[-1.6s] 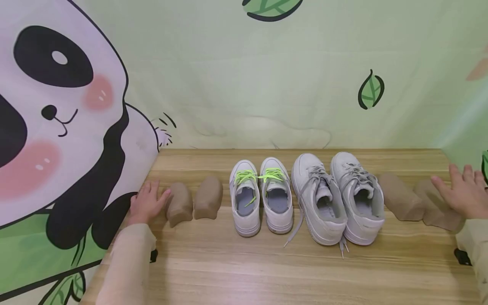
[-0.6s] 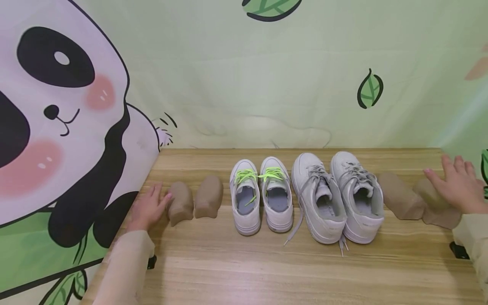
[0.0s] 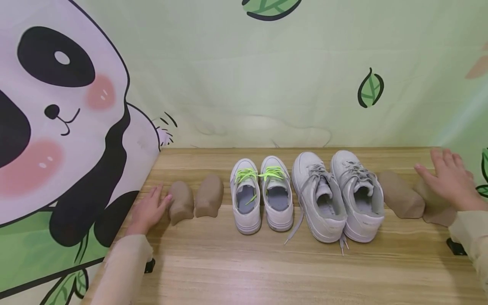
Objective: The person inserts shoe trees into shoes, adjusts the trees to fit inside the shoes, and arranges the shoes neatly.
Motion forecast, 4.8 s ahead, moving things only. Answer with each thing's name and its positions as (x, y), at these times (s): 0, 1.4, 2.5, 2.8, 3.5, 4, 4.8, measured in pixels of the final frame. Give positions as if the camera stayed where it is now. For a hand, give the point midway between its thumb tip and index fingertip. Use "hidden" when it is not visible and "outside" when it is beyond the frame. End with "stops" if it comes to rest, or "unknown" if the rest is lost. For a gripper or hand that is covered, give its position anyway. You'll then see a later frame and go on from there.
left hand: (170, 186) (171, 193) (184, 201) stops

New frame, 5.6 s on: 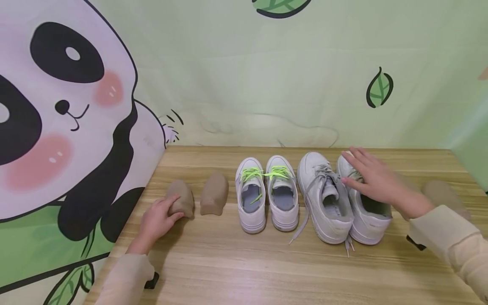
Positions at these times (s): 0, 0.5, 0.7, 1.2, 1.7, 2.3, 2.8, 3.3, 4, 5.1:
small brown foam shoe tree: (181, 198) (183, 195) (184, 194) (189, 192) (198, 190) (205, 191) (210, 191) (213, 194) (221, 196) (232, 203)
left hand: (184, 200) (186, 198) (187, 198) (191, 195) (199, 195) (205, 196) (208, 197) (212, 199) (218, 202) (229, 209)
right hand: (331, 166) (327, 167) (325, 167) (318, 169) (310, 172) (300, 176) (293, 181) (286, 183) (278, 184) (269, 185)

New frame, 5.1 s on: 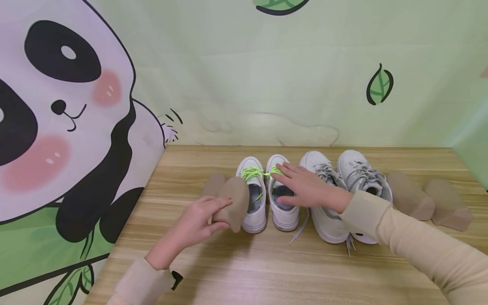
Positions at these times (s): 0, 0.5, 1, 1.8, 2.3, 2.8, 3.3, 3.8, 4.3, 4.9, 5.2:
small brown foam shoe tree: (233, 202) (233, 204) (234, 206) (234, 208) (237, 210) (241, 211) (245, 211) (249, 211) (251, 209) stops
white sneaker with neon green laces: (253, 195) (253, 195) (253, 195) (253, 195) (253, 195) (253, 195) (253, 195) (250, 182) stops
right hand: (269, 184) (265, 182) (259, 180) (251, 182) (250, 181) (250, 181) (252, 181) (251, 180) (252, 178) stops

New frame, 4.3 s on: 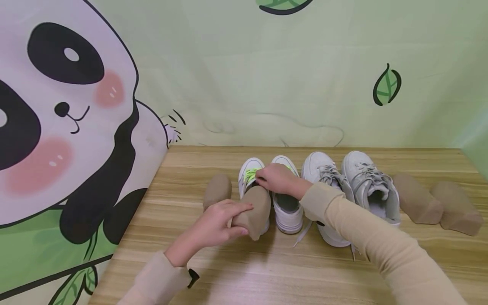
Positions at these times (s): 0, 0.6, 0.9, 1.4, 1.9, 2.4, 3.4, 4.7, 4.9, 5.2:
small brown foam shoe tree: (254, 212) (255, 210) (257, 209) (258, 208) (258, 205) (259, 203) (258, 200) stops
left hand: (247, 214) (248, 212) (251, 209) (254, 206) (255, 204) (256, 200) (256, 198) (255, 194) stops

